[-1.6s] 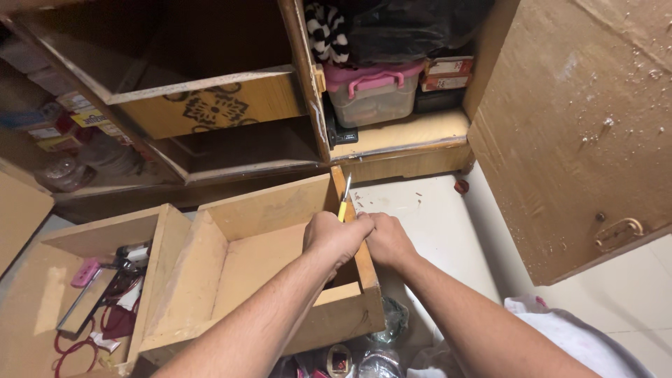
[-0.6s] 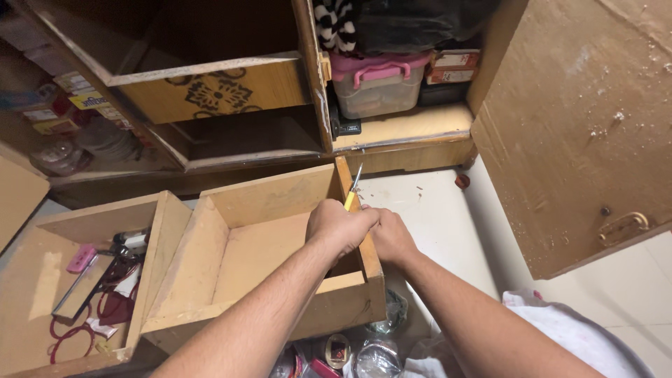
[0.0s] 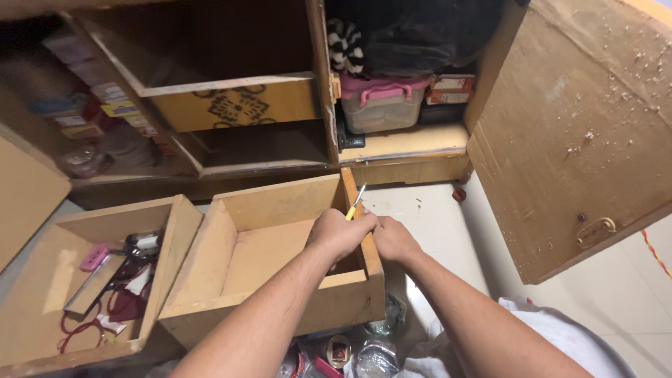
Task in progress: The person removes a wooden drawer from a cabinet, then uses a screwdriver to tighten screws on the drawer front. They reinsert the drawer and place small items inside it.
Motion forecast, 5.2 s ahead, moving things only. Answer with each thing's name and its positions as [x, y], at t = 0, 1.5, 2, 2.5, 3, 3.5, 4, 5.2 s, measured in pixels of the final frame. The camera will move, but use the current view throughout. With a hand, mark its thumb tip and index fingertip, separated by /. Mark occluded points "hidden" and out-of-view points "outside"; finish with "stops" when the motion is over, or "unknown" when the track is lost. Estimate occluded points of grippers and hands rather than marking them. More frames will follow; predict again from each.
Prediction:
wooden drawer with red knob: [281, 255] [257, 248] [79, 269] [69, 284] [47, 298] [40, 295] stops
blue and yellow screwdriver: [351, 213] [128, 257] outside outside outside [168, 214] [379, 212] [382, 246]
left hand: [374, 218]/[353, 234] [145, 280]/[136, 278] outside outside outside [171, 231]/[161, 211] [258, 229]/[247, 202] [279, 265]/[259, 261]
right hand: [366, 219]/[368, 228] [323, 225]/[336, 214] [130, 224]/[169, 192] [126, 233]/[165, 213] [93, 275]/[154, 231] [229, 174]/[229, 178] [412, 192]/[410, 191] [344, 267]/[349, 254]

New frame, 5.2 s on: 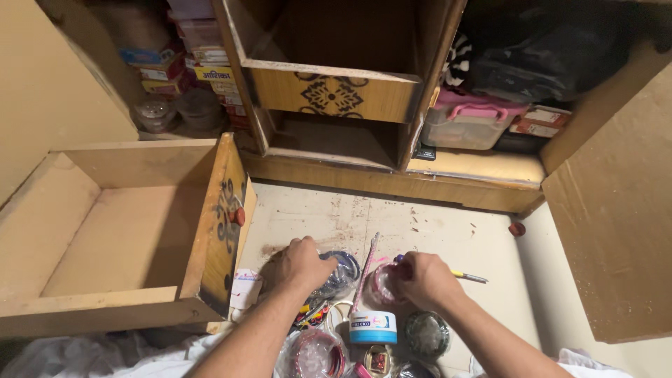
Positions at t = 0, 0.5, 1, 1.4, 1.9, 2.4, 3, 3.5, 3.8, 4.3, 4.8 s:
plastic packet of dark bangles: [336, 274] [335, 267] [294, 214] [121, 188] [130, 235] [119, 235] [100, 233] stops
plastic packet of red bangles: [387, 283] [403, 272] [398, 217] [177, 191] [170, 231] [186, 228] stops
small white paper packet: [246, 289] [246, 289] [246, 289] [246, 289] [246, 289] [246, 289] [257, 267] [265, 249] [178, 159] [163, 257] [163, 257]
dark blue bangle: hidden hidden [308, 279] [308, 279] [308, 279] [296, 267] [278, 241] [260, 214] [247, 194] [185, 236] [185, 236]
bundled black AV cable: [310, 314] [310, 314] [310, 314] [310, 314] [310, 314] [310, 314] [310, 314] [310, 314] [310, 314] [310, 314] [283, 323]
left hand: [334, 263]/[312, 254] [331, 253]/[322, 247] [280, 194]/[276, 185] [112, 183]/[110, 185] [105, 233]/[99, 230] [140, 160]/[140, 163] [144, 135]/[152, 139] [137, 130]/[146, 130] [52, 120]/[65, 112] [84, 114]/[81, 105] [118, 118]/[119, 106]
right hand: [398, 281]/[403, 269] [414, 265]/[417, 264] [410, 211]/[402, 214] [177, 175]/[201, 170] [143, 202]/[161, 188] [283, 287]/[288, 250] [255, 288]/[257, 265] [270, 245]/[276, 239] [198, 168]/[212, 166] [217, 190]/[211, 177] [300, 323]/[258, 308]

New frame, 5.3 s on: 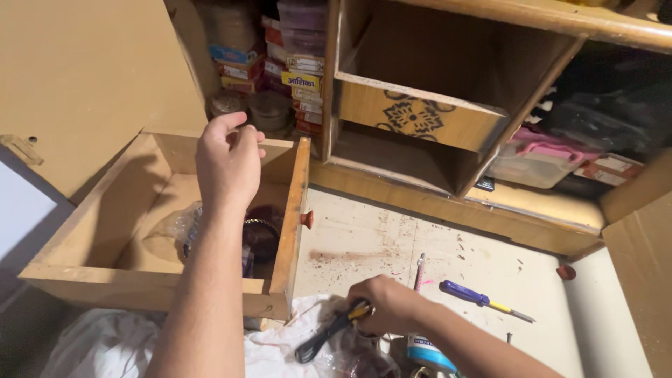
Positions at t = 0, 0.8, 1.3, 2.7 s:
bundled black AV cable: [336, 328] [211, 137] [236, 192] [236, 192]
blue and white cream jar: [432, 353] [432, 353] [432, 353] [476, 355]
plastic packet of pink bangles: [362, 362] [362, 362] [362, 362] [372, 373]
left hand: [247, 127]/[244, 117] [162, 133]/[196, 135] [187, 144]/[202, 149] outside/[369, 340]
right hand: [365, 327]/[352, 308] [238, 175]/[249, 163] [299, 211]/[299, 188] [449, 313]/[454, 305]

